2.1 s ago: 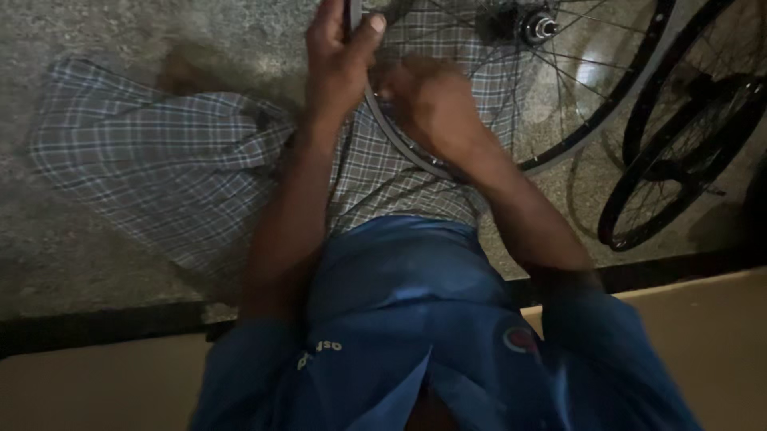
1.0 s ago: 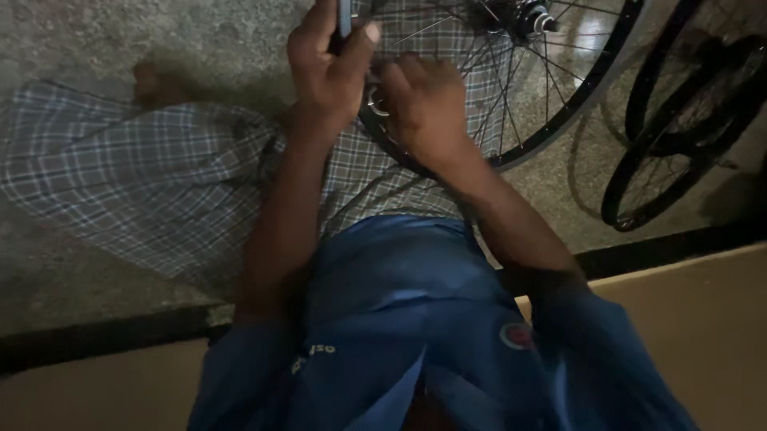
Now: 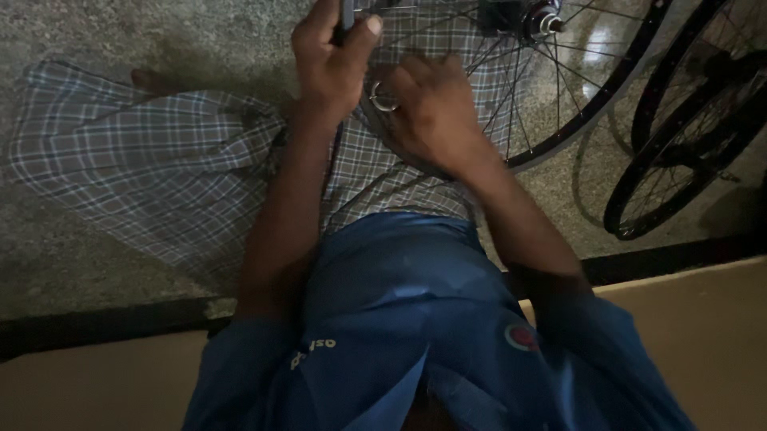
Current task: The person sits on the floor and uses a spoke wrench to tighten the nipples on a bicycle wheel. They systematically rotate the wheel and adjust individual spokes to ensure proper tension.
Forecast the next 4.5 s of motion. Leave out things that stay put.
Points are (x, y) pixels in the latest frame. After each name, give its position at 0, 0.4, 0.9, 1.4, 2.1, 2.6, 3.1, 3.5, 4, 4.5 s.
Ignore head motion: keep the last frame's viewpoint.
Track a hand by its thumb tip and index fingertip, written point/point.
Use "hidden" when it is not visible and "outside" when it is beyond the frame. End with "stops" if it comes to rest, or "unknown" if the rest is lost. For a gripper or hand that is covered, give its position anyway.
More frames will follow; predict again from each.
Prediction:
black bicycle wheel with silver-edged rim: (520, 18) (526, 20) (526, 16) (528, 17) stops
round silver spoke wrench: (386, 96) (393, 98) (398, 95) stops
left hand: (376, 20)/(367, 24) (386, 24)/outside (390, 23)/(386, 6) (391, 19)/(385, 10) (394, 23)/outside (393, 20)/outside (395, 19)/outside (399, 21)/(395, 6) (395, 17)/outside (394, 20)/outside
right hand: (399, 107)/(387, 77) (391, 91)/(394, 79) (397, 124)/(408, 107) (409, 122)/(417, 107) (391, 110)/(401, 99) (406, 124)/(408, 102) (410, 107)/(401, 77) (395, 114)/(402, 69) (402, 100)/(404, 76) (415, 98)/(401, 80)

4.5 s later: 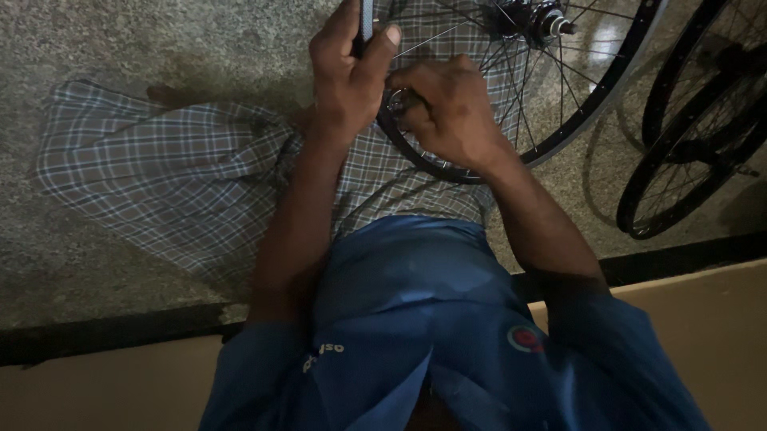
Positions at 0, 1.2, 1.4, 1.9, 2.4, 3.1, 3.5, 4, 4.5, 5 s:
left hand: (392, 30)/outside (381, 29)/outside (372, 2)/(368, 18) (380, 34)/outside (371, 32)/outside (377, 33)/outside (377, 35)/outside (381, 33)/outside (384, 31)/outside (378, 34)/outside
right hand: (416, 105)/(402, 88) (404, 109)/(413, 95) (414, 118)/(412, 100) (403, 104)/(392, 90) (393, 84)/(384, 67) (409, 125)/(391, 89) (394, 110)/(387, 96) (395, 109)/(399, 97) (399, 119)/(391, 84) (400, 121)/(395, 92)

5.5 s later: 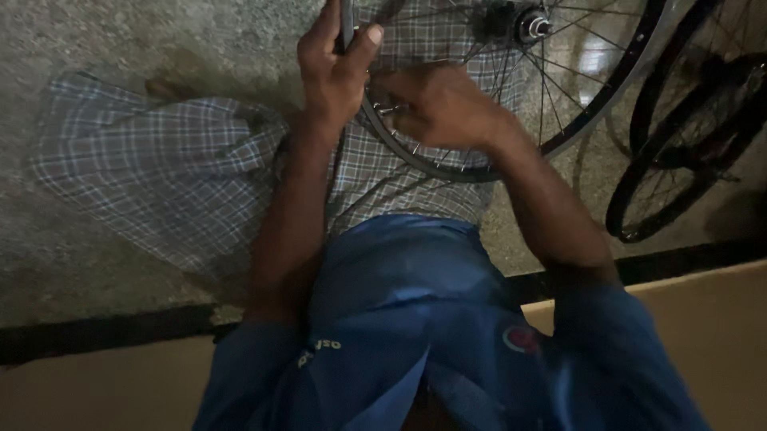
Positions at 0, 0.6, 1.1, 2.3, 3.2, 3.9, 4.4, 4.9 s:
black bicycle wheel with silver-edged rim: (518, 24) (516, 29) (518, 30) (512, 22) (518, 32) (522, 35) (521, 40) (524, 43)
round silver spoke wrench: (387, 101) (392, 103) (390, 105) (377, 68) (391, 101) (388, 101) (385, 95) (382, 104)
left hand: (375, 32)/outside (362, 30)/outside (344, 34)/outside (346, 11)/outside (371, 27)/outside (375, 31)/outside (377, 38)/outside (377, 36)/(365, 38)
right hand: (396, 125)/(380, 95) (395, 117)/(404, 103) (396, 123)/(381, 88) (398, 80)/(379, 62) (398, 125)/(391, 101) (396, 112)/(374, 82) (400, 106)/(386, 88) (388, 99)/(380, 81)

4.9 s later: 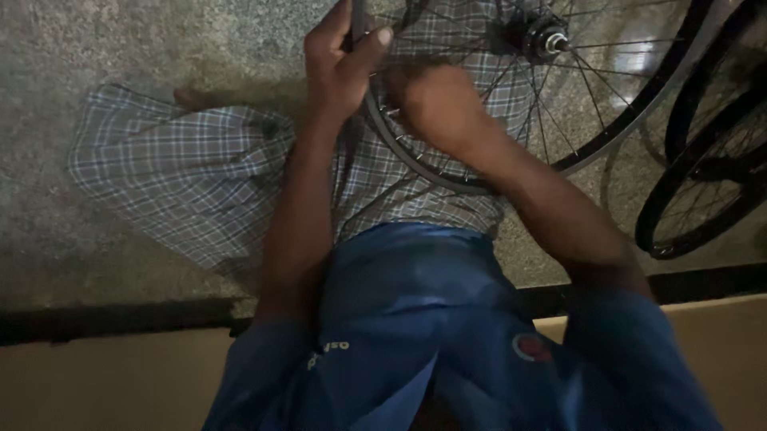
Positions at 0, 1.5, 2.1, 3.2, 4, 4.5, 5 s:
round silver spoke wrench: (391, 101) (383, 94) (396, 99) (393, 99) (393, 102) (404, 91) (397, 97)
right hand: (397, 95)/(389, 78) (394, 103)/(387, 88) (404, 119)/(392, 100) (411, 107)/(410, 94) (396, 124)/(405, 109) (401, 108)/(414, 97) (388, 107)/(413, 95)

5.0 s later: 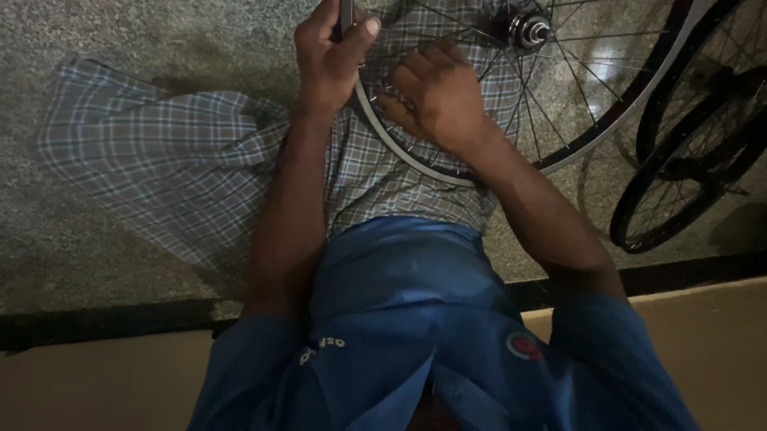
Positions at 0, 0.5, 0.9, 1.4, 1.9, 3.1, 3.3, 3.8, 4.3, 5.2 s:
round silver spoke wrench: (391, 93) (390, 94) (390, 97) (386, 95) (395, 98) (397, 96) (390, 94) (399, 101) (406, 104) (394, 98)
left hand: (368, 27)/(369, 18) (379, 19)/(367, 27) (380, 27)/(380, 4) (378, 25)/outside (368, 18)/outside (392, 21)/outside (389, 28)/outside (390, 24)/outside (394, 27)/outside (386, 28)/outside
right hand: (381, 104)/(406, 91) (405, 89)/(409, 84) (390, 99)/(394, 90) (397, 103)/(391, 91) (392, 114)/(399, 102) (409, 102)/(406, 79) (397, 99)/(399, 89) (400, 114)/(407, 89) (407, 118)/(407, 95) (395, 117)/(387, 85)

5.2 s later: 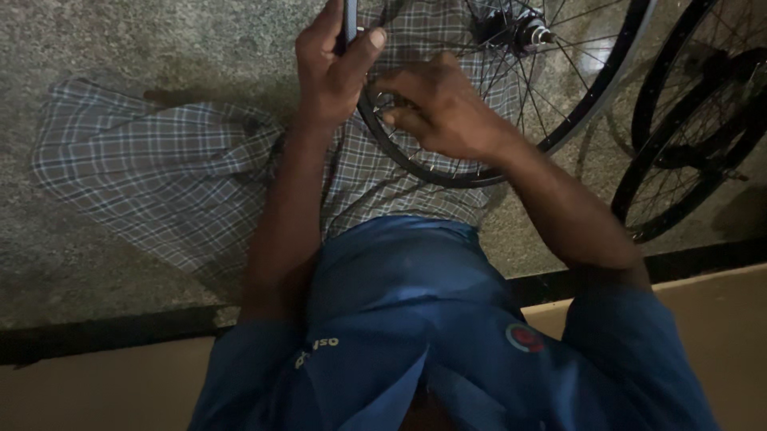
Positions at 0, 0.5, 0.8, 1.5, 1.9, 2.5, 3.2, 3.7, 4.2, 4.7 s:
round silver spoke wrench: (386, 104) (385, 105) (384, 105) (389, 127) (395, 132) (399, 113) (386, 109) stops
left hand: (375, 36)/(370, 6) (375, 34)/outside (372, 37)/outside (360, 25)/outside (363, 37)/(358, 1) (330, 7)/(351, 16) (334, 13)/outside (342, 19)/outside (349, 23)/outside (349, 23)/(360, 12)
right hand: (387, 123)/(378, 92) (389, 111)/(378, 91) (392, 113)/(379, 90) (389, 132)/(385, 121) (402, 147)/(385, 121) (407, 115)/(397, 100) (386, 117)/(388, 101) (387, 132)/(383, 115) (392, 116)/(376, 97) (391, 127)/(384, 102)

